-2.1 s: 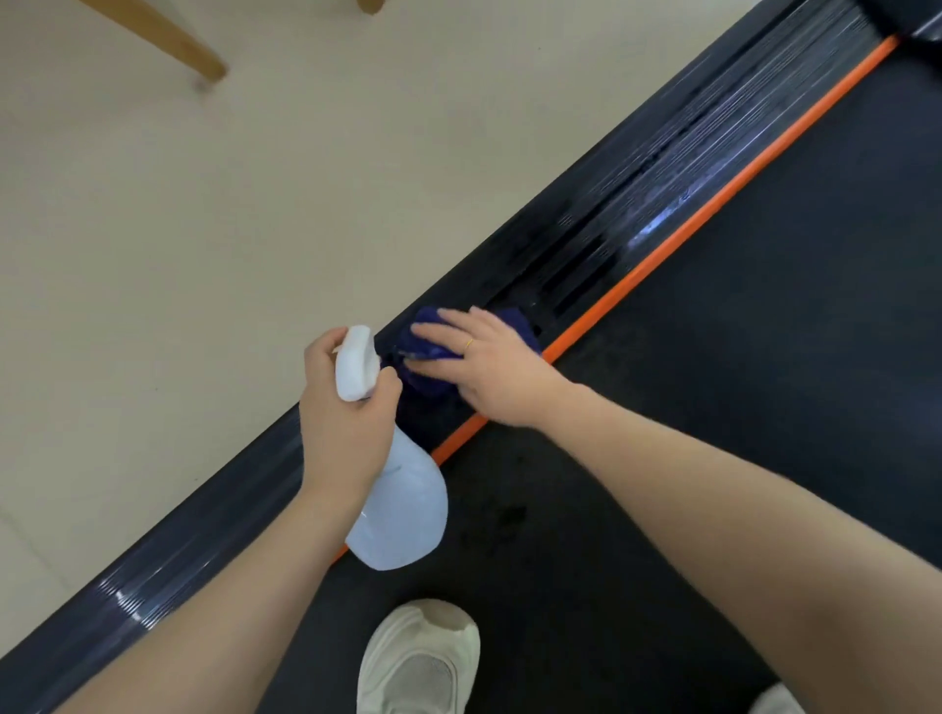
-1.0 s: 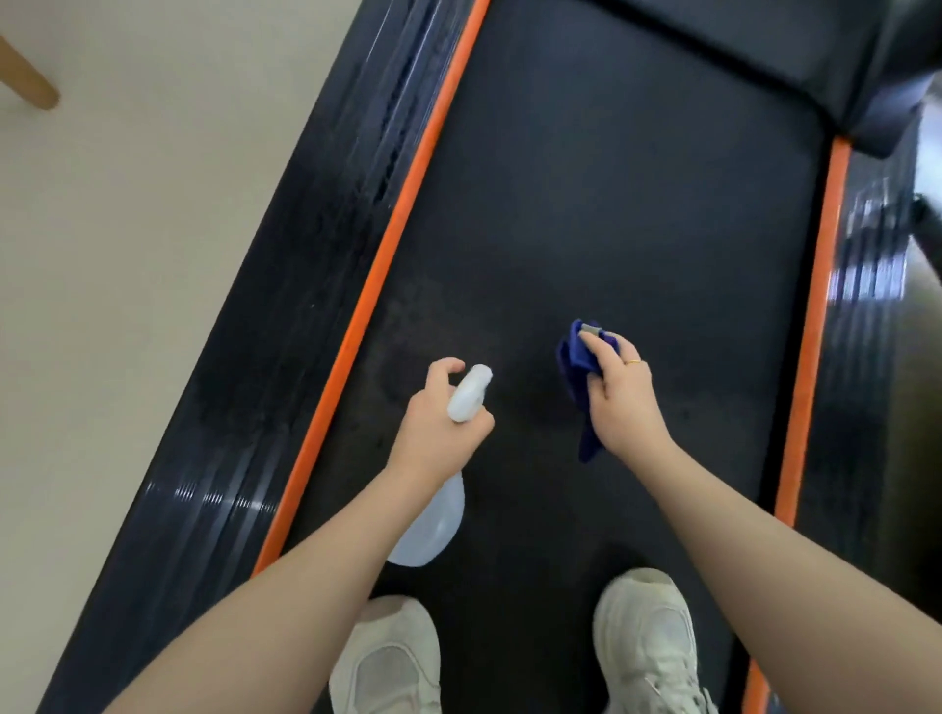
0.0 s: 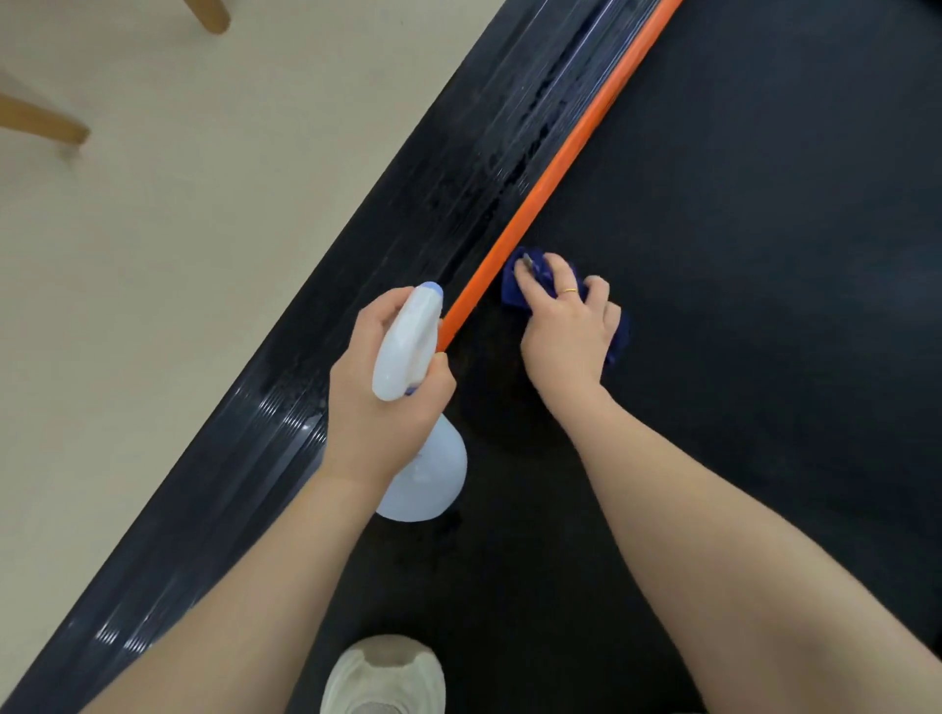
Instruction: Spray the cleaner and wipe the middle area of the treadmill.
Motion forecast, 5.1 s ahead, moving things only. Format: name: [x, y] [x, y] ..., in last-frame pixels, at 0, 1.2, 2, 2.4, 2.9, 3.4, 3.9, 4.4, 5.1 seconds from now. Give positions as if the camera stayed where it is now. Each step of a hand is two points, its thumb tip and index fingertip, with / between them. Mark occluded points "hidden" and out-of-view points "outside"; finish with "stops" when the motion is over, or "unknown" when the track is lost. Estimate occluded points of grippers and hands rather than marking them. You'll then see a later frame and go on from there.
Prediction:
translucent white spray bottle: [418, 431] [439, 448] [480, 465] [614, 479] [720, 542] [842, 574] [840, 575] [830, 570] [841, 582]
dark blue cloth: [553, 294] [556, 385] [652, 450] [716, 473] [700, 546] [810, 539] [922, 547] [826, 572] [870, 548]
left hand: [440, 360]/[424, 292] [479, 377]/[465, 316] [575, 434]/[569, 340] [687, 419]/[683, 353] [777, 473]/[786, 431] [911, 519]/[905, 474] [907, 517]/[923, 483] [891, 523]/[915, 475] [891, 542]/[938, 499]
right hand: [544, 316]/[527, 260] [544, 434]/[528, 369] [638, 493]/[608, 434] [711, 510]/[671, 455] [684, 590]/[655, 542] [794, 564]/[766, 521] [895, 575]/[893, 505] [796, 595]/[791, 525] [829, 546]/[868, 505]

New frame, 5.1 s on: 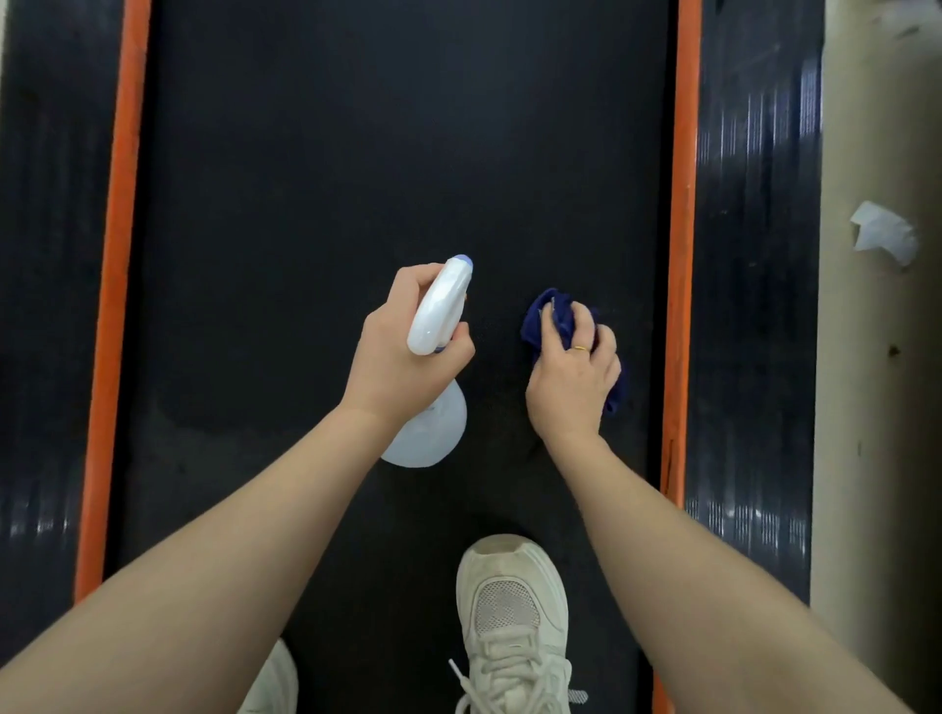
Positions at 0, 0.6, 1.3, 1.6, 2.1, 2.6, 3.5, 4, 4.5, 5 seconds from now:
translucent white spray bottle: [428, 383] [434, 378] [350, 433] [272, 479] [133, 513] [135, 528] [88, 589] [34, 583] [46, 570] [50, 563]
dark blue cloth: [567, 334] [624, 300] [546, 336] [380, 433] [257, 395] [226, 329] [229, 366] [201, 365] [194, 442] [216, 359]
left hand: [461, 329]/[453, 277] [467, 321]/[461, 273] [370, 361]/[362, 321] [288, 407]/[267, 362] [117, 444]/[90, 410] [129, 450]/[104, 423] [56, 501]/outside [22, 507]/outside [19, 494]/outside [44, 482]/outside
right hand: [538, 351]/[549, 301] [616, 322]/[611, 271] [548, 363]/[525, 322] [386, 489]/[341, 448] [267, 429]/[218, 423] [232, 360]/[197, 345] [233, 381]/[187, 348] [224, 397]/[180, 367] [214, 454]/[155, 431] [233, 383]/[192, 356]

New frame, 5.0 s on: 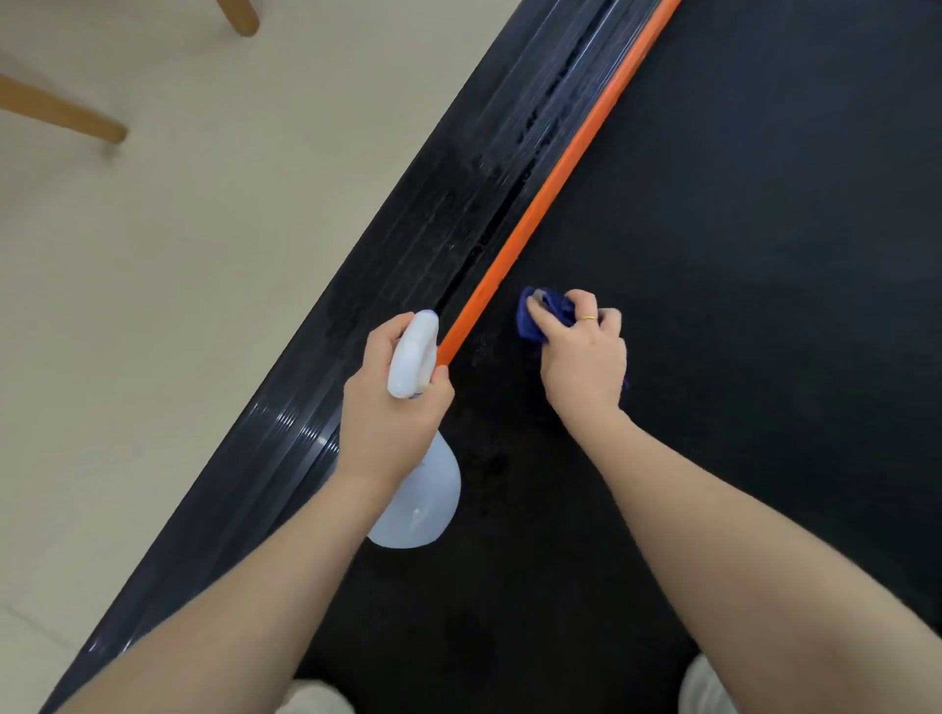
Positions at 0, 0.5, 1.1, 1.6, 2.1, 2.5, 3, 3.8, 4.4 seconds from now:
translucent white spray bottle: [417, 450] [411, 454] [413, 452] [420, 449] [420, 451] [420, 451] [487, 506] [699, 644] [676, 609]
dark blue cloth: [556, 324] [492, 375] [570, 382] [570, 397] [551, 438] [626, 442] [721, 462] [886, 672] [767, 558]
left hand: [440, 369]/[425, 315] [425, 377]/[422, 329] [428, 366]/[421, 328] [444, 370]/[440, 328] [443, 373]/[443, 345] [448, 374]/[439, 338] [573, 442]/[568, 390] [816, 668]/[824, 593] [760, 543]/[740, 477]
right hand: [553, 353]/[538, 309] [481, 407]/[477, 357] [578, 400]/[567, 359] [557, 428]/[562, 375] [549, 460]/[551, 392] [606, 462]/[625, 414] [707, 477]/[731, 421] [932, 675]/[925, 616] [750, 578]/[765, 521]

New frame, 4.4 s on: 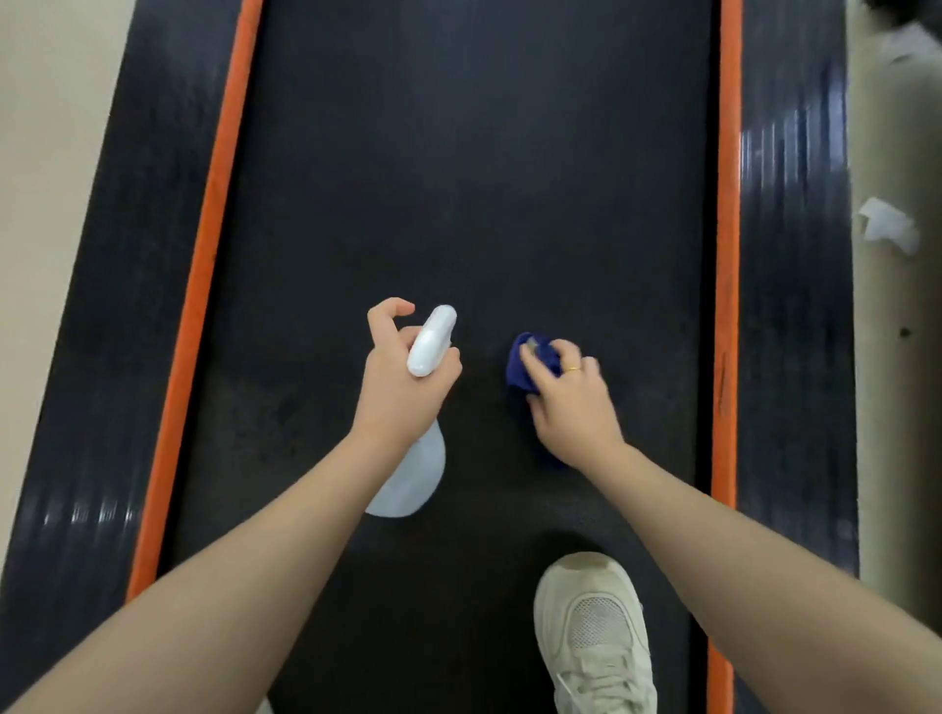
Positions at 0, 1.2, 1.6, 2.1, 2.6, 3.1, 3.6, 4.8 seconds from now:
translucent white spray bottle: [411, 433] [362, 440] [391, 441] [481, 390] [541, 372] [545, 363] [536, 355] [534, 379]
dark blue cloth: [539, 371] [462, 357] [528, 409] [617, 323] [655, 326] [654, 346] [648, 329] [600, 389]
left hand: [452, 348]/[413, 306] [372, 361]/[351, 323] [420, 363]/[406, 322] [528, 323]/[523, 279] [586, 306]/[585, 267] [584, 312]/[587, 267] [572, 306]/[572, 260] [564, 347]/[573, 300]
right hand: [532, 393]/[526, 343] [478, 391]/[427, 367] [542, 440]/[490, 414] [619, 356]/[584, 304] [657, 365]/[639, 314] [656, 369]/[634, 333] [649, 350]/[624, 315] [584, 417]/[553, 385]

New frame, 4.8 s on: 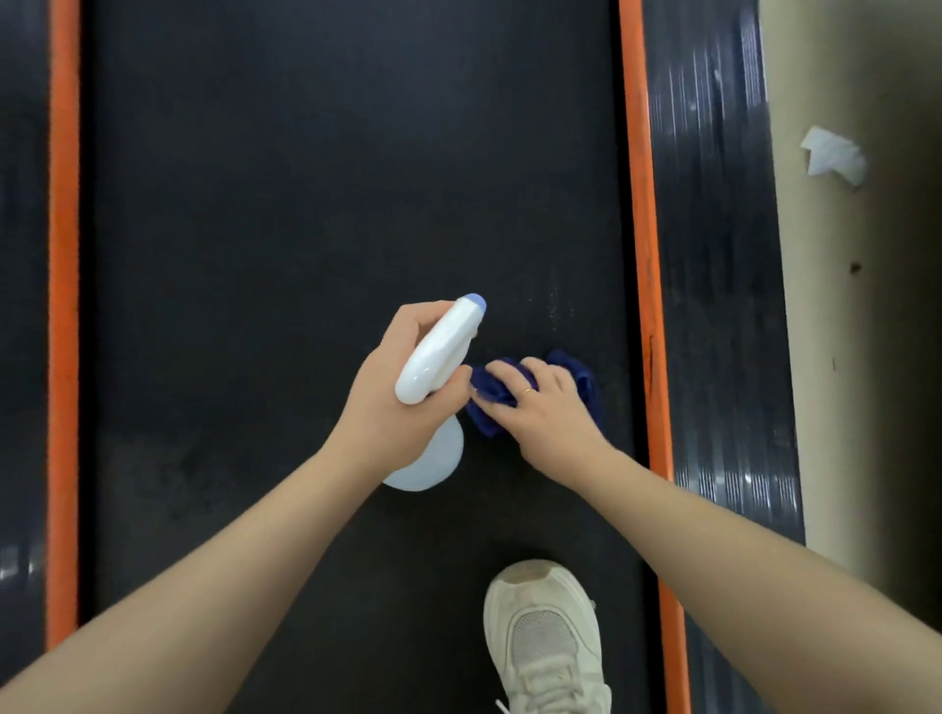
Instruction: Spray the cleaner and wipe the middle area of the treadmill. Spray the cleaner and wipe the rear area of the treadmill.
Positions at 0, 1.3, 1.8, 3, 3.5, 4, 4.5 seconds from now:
translucent white spray bottle: [430, 412] [358, 433] [343, 419] [378, 452] [335, 481] [269, 499] [85, 684]
dark blue cloth: [533, 389] [553, 318] [502, 245] [531, 375] [549, 362] [480, 324] [242, 506]
left hand: [461, 370]/[463, 317] [387, 343]/[374, 318] [356, 316]/[337, 302] [430, 358]/[413, 332] [367, 378]/[347, 361] [274, 396]/[245, 380] [78, 568]/[51, 561]
right hand: [520, 421]/[483, 391] [551, 317]/[553, 264] [491, 252]/[499, 200] [550, 417]/[539, 357] [551, 391]/[540, 331] [478, 338]/[476, 279] [255, 511]/[198, 482]

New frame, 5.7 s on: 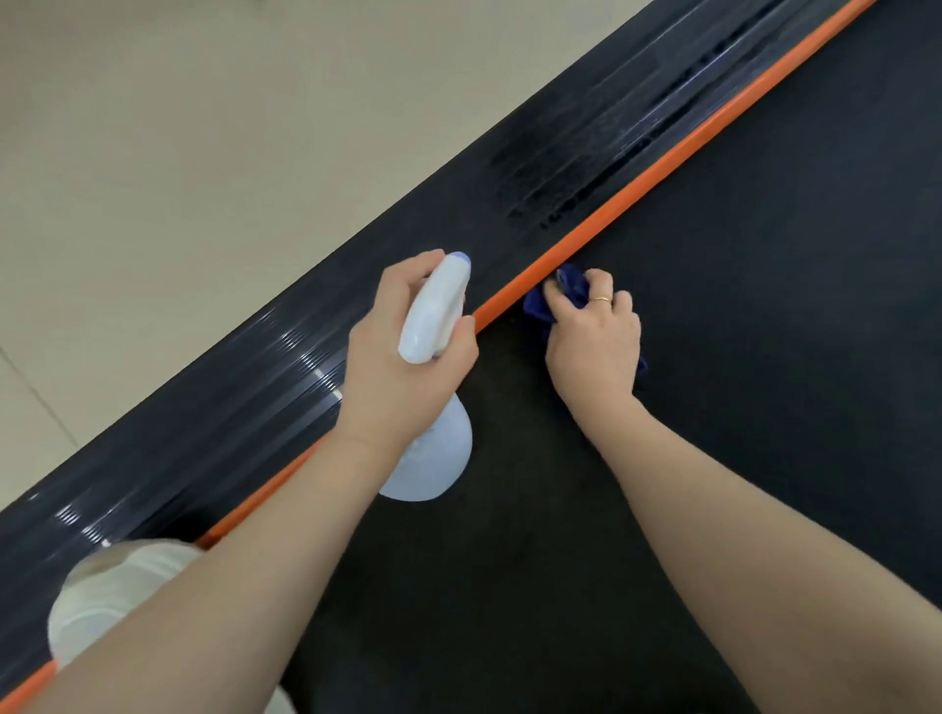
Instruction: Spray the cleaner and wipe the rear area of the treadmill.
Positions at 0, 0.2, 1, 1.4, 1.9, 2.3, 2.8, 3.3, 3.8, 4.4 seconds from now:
translucent white spray bottle: [428, 403] [424, 399] [426, 388] [426, 390] [436, 387] [425, 385] [403, 420] [419, 428] [458, 388] [489, 395]
dark blue cloth: [571, 303] [501, 367] [494, 369] [497, 425] [607, 368] [553, 380] [532, 329] [547, 372] [563, 443] [570, 524]
left hand: [466, 321]/[452, 259] [470, 303]/[447, 246] [450, 316]/[432, 248] [450, 322]/[439, 256] [470, 314]/[464, 257] [447, 303]/[432, 250] [412, 345]/[403, 299] [457, 354]/[451, 310] [515, 325]/[518, 267] [564, 354]/[593, 299]
right hand: [563, 335]/[557, 292] [521, 392]/[488, 349] [514, 397]/[486, 354] [520, 447]/[474, 400] [617, 392]/[605, 340] [557, 403]/[530, 346] [522, 353]/[518, 298] [546, 420]/[543, 357] [542, 457]/[536, 392] [579, 520]/[547, 453]

